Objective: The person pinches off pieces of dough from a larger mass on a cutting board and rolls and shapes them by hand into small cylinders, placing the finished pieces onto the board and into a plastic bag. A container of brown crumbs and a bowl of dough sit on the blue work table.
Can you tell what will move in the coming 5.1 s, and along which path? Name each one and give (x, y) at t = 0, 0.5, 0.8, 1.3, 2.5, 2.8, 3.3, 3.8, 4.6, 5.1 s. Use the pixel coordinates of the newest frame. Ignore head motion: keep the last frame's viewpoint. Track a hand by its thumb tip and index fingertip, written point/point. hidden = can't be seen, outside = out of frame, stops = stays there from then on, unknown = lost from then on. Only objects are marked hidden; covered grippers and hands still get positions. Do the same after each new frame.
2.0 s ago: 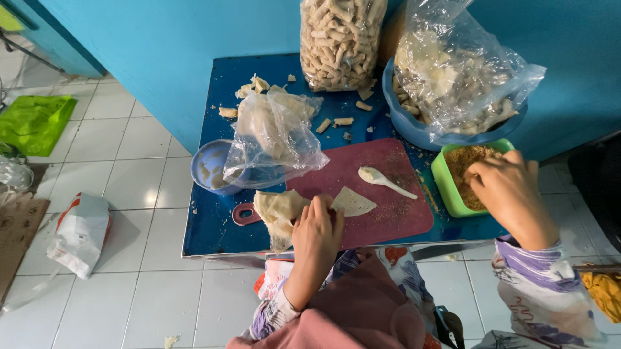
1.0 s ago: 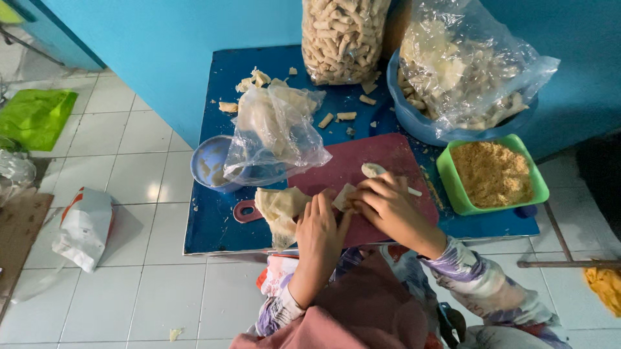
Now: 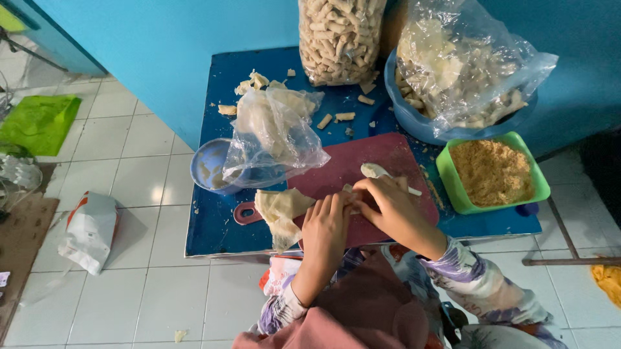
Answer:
thin pale dough wrapper: (350, 197) (350, 195) (349, 192) (349, 196) (344, 185) (344, 178) (360, 127) stops
thin pale dough wrapper: hidden hidden hidden hidden hidden (289, 217) (326, 212) (352, 196) (354, 199) (349, 204)
white plastic spoon: (384, 176) (384, 176) (384, 176) (384, 176) (384, 176) (384, 176) (384, 176) (384, 176) (376, 175) (357, 190)
left hand: (348, 208)/(345, 199) (347, 214)/(345, 208) (348, 204)/(342, 200) (343, 201)/(345, 191) (314, 207)/(320, 179) (290, 226)/(293, 211) (320, 209)/(317, 202) (350, 201)/(343, 181) (335, 212)/(340, 199) (333, 216)/(338, 199)
right hand: (358, 204)/(356, 191) (359, 220)/(356, 204) (358, 202)/(356, 195) (358, 204)/(355, 192) (356, 195)/(346, 175) (345, 177)/(346, 168) (344, 209)/(340, 194) (358, 201)/(359, 187) (388, 186)/(374, 171) (364, 200)/(344, 185)

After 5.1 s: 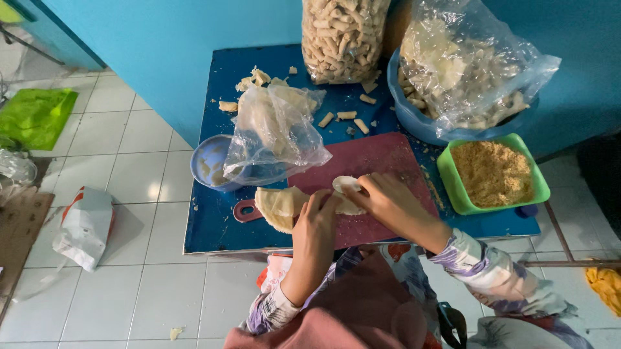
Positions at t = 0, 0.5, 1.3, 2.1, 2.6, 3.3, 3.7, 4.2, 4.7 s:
white plastic spoon: (357, 189) (369, 165) (377, 179) stops
left hand: (333, 215)/(339, 198) (328, 216)/(337, 198) (329, 209)/(331, 196) (329, 201)/(327, 194) (331, 207)/(326, 195) (340, 210)/(326, 190) (339, 207)/(326, 189) (337, 203)/(333, 190) (340, 206)/(334, 197)
right hand: (364, 199)/(345, 184) (380, 183)/(365, 167) (427, 176)/(435, 173) (481, 180)/(481, 181) (403, 186)/(406, 187) (348, 210)/(344, 201) (356, 202)/(358, 191) (359, 206)/(364, 195) (350, 210)/(353, 194)

